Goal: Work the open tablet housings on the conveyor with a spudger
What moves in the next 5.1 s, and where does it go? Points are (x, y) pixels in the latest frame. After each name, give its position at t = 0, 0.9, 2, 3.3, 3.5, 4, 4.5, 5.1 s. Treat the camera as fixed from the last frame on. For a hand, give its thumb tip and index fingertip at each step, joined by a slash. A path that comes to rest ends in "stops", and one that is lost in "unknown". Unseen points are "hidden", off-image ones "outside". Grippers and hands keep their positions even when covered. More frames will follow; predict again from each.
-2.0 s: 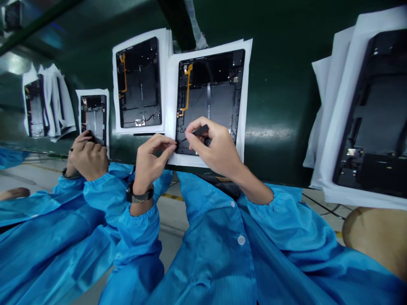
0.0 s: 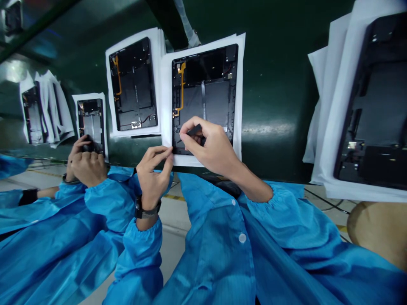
black spudger: (194, 130) (195, 131) (195, 130) (192, 127) (187, 126) (180, 133) stops
left hand: (172, 155)/(176, 150) (170, 153)/(175, 147) (172, 149)/(171, 150) (175, 145)/(172, 149) (174, 145)/(172, 148) (174, 145)/(169, 147) (174, 145)/(172, 148) (195, 163)/(188, 148)
right hand: (182, 135)/(184, 140) (183, 136)/(185, 140) (184, 135)/(184, 139) (176, 133)/(183, 139) (175, 134)/(181, 138) (177, 140)/(184, 140) (168, 141)/(189, 140) (176, 138)/(178, 137)

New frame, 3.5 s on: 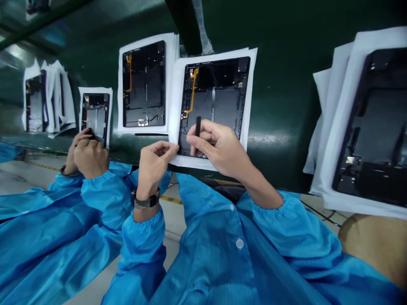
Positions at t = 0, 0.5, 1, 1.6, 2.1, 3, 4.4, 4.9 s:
black spudger: (198, 129) (189, 135) (191, 135) (192, 135) (189, 138) (195, 139) (203, 138) (204, 138)
left hand: (179, 146)/(177, 149) (180, 146)/(174, 147) (179, 146)/(176, 148) (199, 165)/(194, 150) (200, 165)/(196, 149) (186, 164)/(187, 148) (191, 165)/(194, 147) (191, 165)/(194, 147)
right hand: (186, 135)/(190, 140) (185, 141)/(191, 142) (179, 142)/(198, 143) (185, 139)/(186, 138) (187, 141)/(183, 142) (195, 143)/(190, 144) (202, 143)/(198, 144) (202, 143)/(197, 145)

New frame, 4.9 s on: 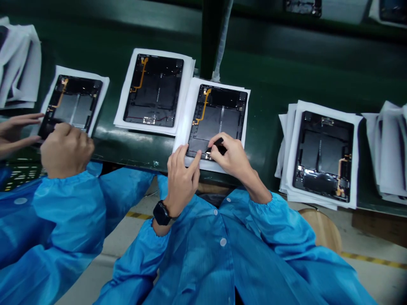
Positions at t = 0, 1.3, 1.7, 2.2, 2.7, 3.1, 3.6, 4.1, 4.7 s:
left hand: (195, 167)/(201, 151) (194, 166)/(200, 152) (193, 167)/(200, 152) (193, 167)/(204, 154) (191, 166)/(202, 154) (191, 166)/(202, 155) (191, 162)/(203, 154) stops

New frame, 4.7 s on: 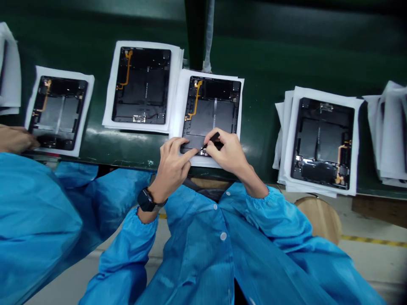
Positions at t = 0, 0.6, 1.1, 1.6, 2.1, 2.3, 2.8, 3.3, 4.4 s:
black spudger: (212, 139) (209, 143) (215, 143) (213, 143) (213, 144) (214, 144) (214, 145) (214, 145) (213, 148)

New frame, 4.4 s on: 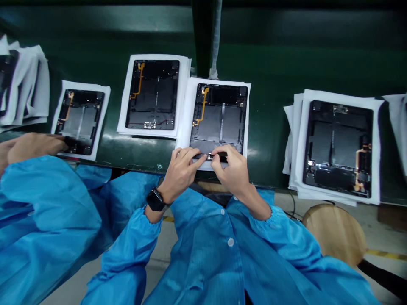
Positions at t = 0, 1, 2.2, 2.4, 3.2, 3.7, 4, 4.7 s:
black spudger: (220, 153) (221, 153) outside outside outside (391, 206) (272, 166) (266, 158)
open tablet housing on white foam sheet: (338, 147) (338, 147) (338, 147) (336, 155) (353, 159) (329, 142) (224, 138) (216, 130)
left hand: (194, 162)/(208, 157) (197, 163)/(209, 156) (304, 163)/(289, 161) (314, 167)/(297, 175) (360, 178)/(323, 168) (314, 161)/(284, 151) (202, 155)/(195, 151) (189, 143)/(184, 142)
right hand: (217, 155)/(211, 156) (217, 154)/(212, 155) outside outside outside/(391, 216) (397, 195)/(351, 185) (261, 160)/(254, 161) (256, 154)/(255, 163)

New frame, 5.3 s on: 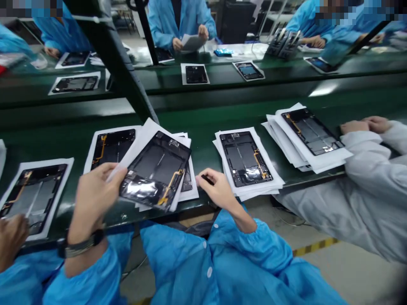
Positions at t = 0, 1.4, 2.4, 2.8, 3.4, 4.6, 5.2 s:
black spudger: (207, 179) (190, 165) (188, 155) (189, 157) (201, 151) (189, 183) (192, 183)
open tablet housing on white foam sheet: (156, 170) (155, 184) (163, 160) (165, 163) stops
left hand: (127, 170)/(125, 171) (119, 183)/(136, 180) (142, 152)/(141, 152) (145, 157)/(144, 156) (170, 184)/(171, 179) (180, 197)/(182, 182) (177, 200)/(180, 185)
right hand: (197, 176)/(199, 182) (174, 175)/(178, 171) (178, 160)/(184, 160) (183, 160)/(186, 160) (196, 152)/(193, 158) (188, 185)/(182, 185) (188, 182)/(182, 183)

